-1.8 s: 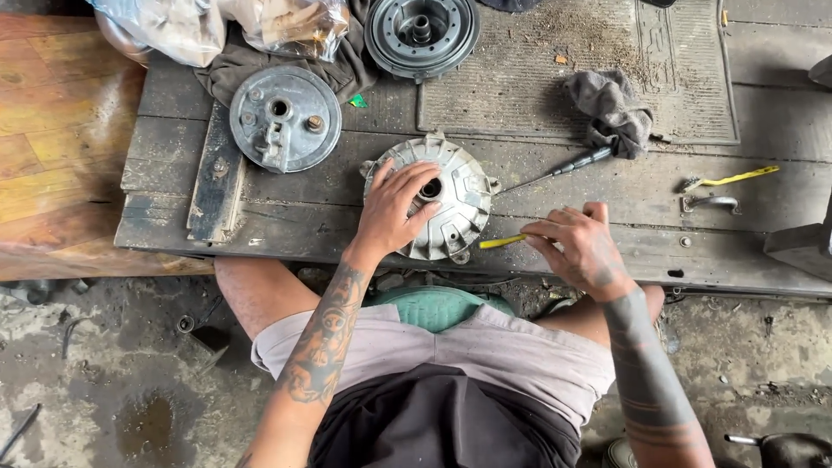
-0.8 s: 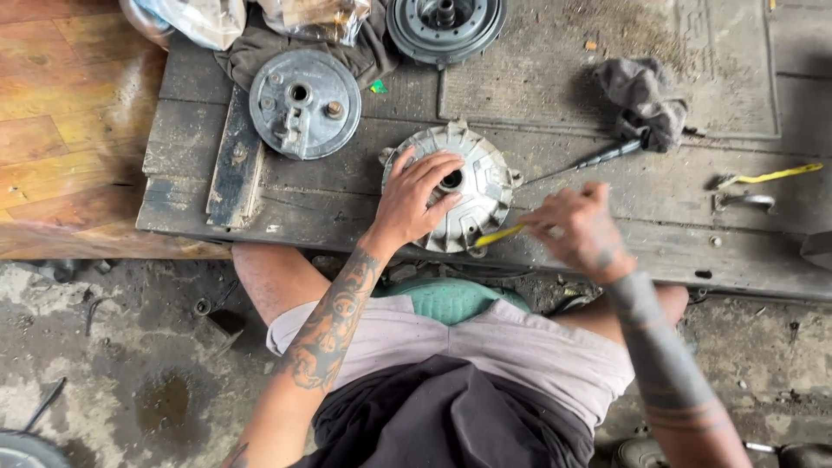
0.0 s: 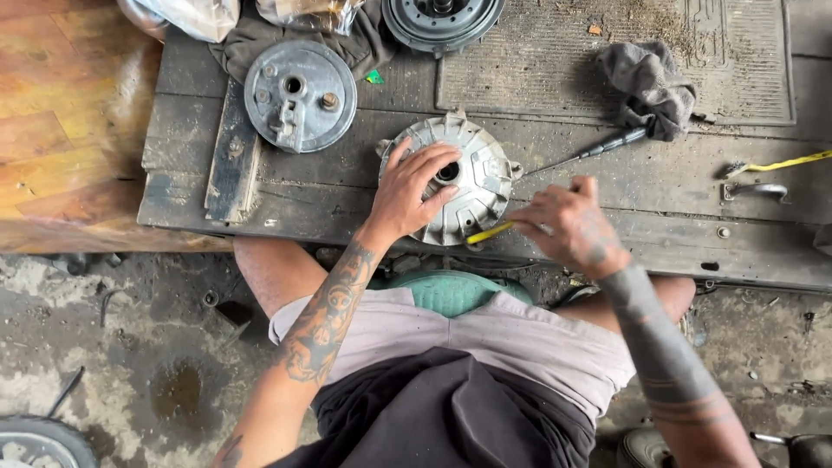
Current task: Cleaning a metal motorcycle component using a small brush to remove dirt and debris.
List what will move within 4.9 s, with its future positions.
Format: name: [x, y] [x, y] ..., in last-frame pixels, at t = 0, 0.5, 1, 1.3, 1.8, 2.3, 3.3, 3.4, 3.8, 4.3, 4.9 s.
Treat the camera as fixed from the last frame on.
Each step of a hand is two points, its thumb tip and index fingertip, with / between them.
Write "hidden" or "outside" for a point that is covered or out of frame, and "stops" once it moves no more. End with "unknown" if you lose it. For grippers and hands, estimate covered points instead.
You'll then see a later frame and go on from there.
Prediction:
small yellow-handled brush: [512, 225] [504, 227] [547, 254] [528, 273] [531, 261] [503, 263] [546, 191] [526, 204] [510, 214] [509, 215] [527, 267]
right hand: [514, 225]/[516, 219] [503, 227]/[505, 222] [556, 261]/[552, 252] [535, 285]/[525, 271] [535, 271]/[527, 261] [507, 272]/[502, 262] [550, 189]/[555, 178] [522, 204]/[526, 194] [505, 209]/[509, 196] [506, 211]/[513, 203] [530, 273]/[534, 273]

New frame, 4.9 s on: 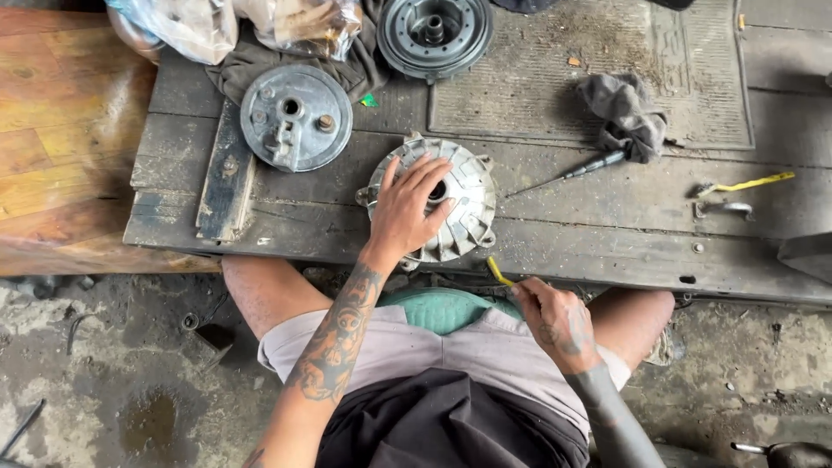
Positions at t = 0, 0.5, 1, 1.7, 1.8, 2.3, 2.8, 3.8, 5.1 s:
small yellow-handled brush: [514, 286] [530, 270] [500, 213] [527, 257] [526, 247] [502, 234] [515, 232] [533, 242] [545, 233]
left hand: [452, 203]/[450, 167] [441, 208]/[450, 190] [437, 207]/[453, 188] [441, 213]/[455, 186] [451, 233]/[452, 187] [448, 277]/[444, 211] [435, 268]/[444, 209] [438, 263]/[447, 208] [442, 262]/[447, 209]
right hand: [517, 292]/[521, 291] [532, 286]/[527, 273] [501, 239]/[497, 213] [529, 267]/[523, 245] [528, 257]/[521, 236] [506, 251]/[495, 228] [517, 248]/[505, 233] [539, 254]/[530, 238] [548, 249]/[540, 229]

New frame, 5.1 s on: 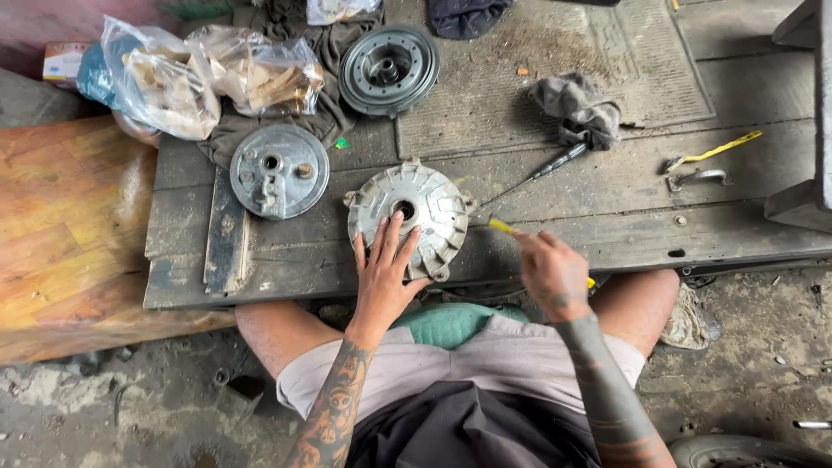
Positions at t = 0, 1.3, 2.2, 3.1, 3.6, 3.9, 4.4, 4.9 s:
small yellow-handled brush: [520, 235] [484, 256] [477, 252] [490, 258] [484, 262] [481, 263] [488, 271] [484, 275]
left hand: [427, 278]/[419, 227] [438, 275]/[424, 226] [424, 278]/[421, 229] [446, 265]/[429, 223] [446, 269]/[429, 225] [445, 271]/[432, 226] [410, 290]/[401, 219] [411, 290]/[400, 224]
right hand: [526, 250]/[514, 233] [491, 270]/[482, 261] [481, 245]/[471, 250] [496, 257]/[482, 250] [491, 271]/[478, 258] [484, 272]/[473, 263] [493, 282]/[483, 272] [495, 274]/[478, 268]

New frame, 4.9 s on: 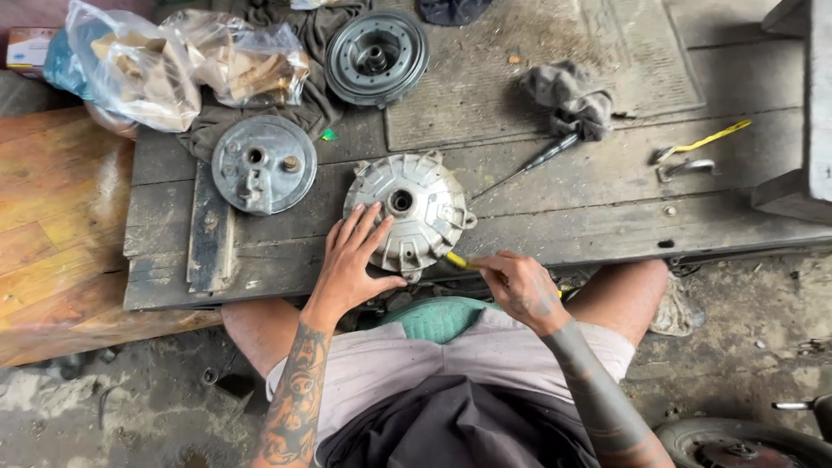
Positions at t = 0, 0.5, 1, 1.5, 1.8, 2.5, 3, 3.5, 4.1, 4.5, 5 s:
small yellow-handled brush: [478, 268] [476, 253] [475, 255] [474, 259] [475, 253] [476, 255] [482, 243] [481, 244] [504, 248] [480, 248] [476, 249]
left hand: [405, 285]/[391, 217] [406, 281]/[392, 214] [409, 279]/[395, 212] [407, 278]/[393, 212] [410, 279]/[395, 212] [411, 277]/[394, 211] [410, 266]/[396, 213] [412, 267]/[395, 213] [411, 267]/[396, 214] [412, 266]/[397, 212] [423, 263]/[401, 212]
right hand: [490, 266]/[473, 260] [483, 265]/[474, 261] [476, 265]/[468, 255] [481, 268]/[467, 259] [483, 266]/[468, 251] [481, 266]/[470, 256] [487, 249]/[477, 241] [489, 252]/[479, 244] [509, 257]/[498, 251] [487, 256]/[475, 248] [480, 258]/[470, 246]

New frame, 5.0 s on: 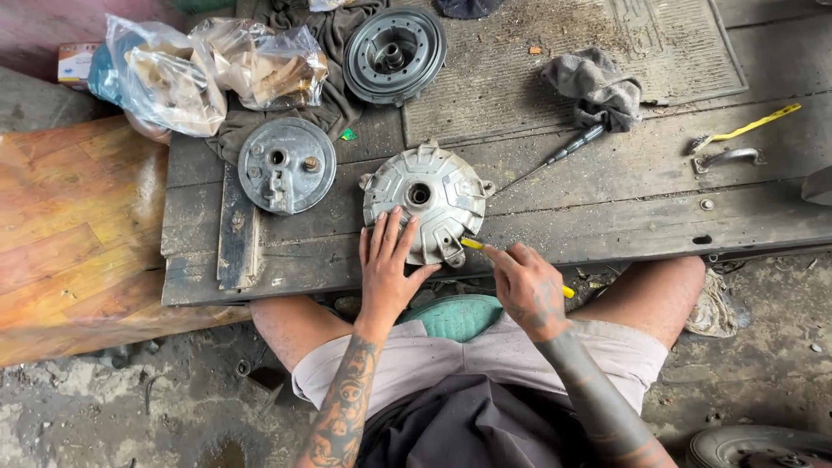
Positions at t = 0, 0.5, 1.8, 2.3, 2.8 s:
small yellow-handled brush: [494, 254] [500, 237] [529, 235] [514, 238] [497, 244]
right hand: [498, 263]/[488, 250] [503, 242]/[489, 235] [530, 244]/[522, 234] [518, 244]/[508, 238] [501, 248]/[491, 244]

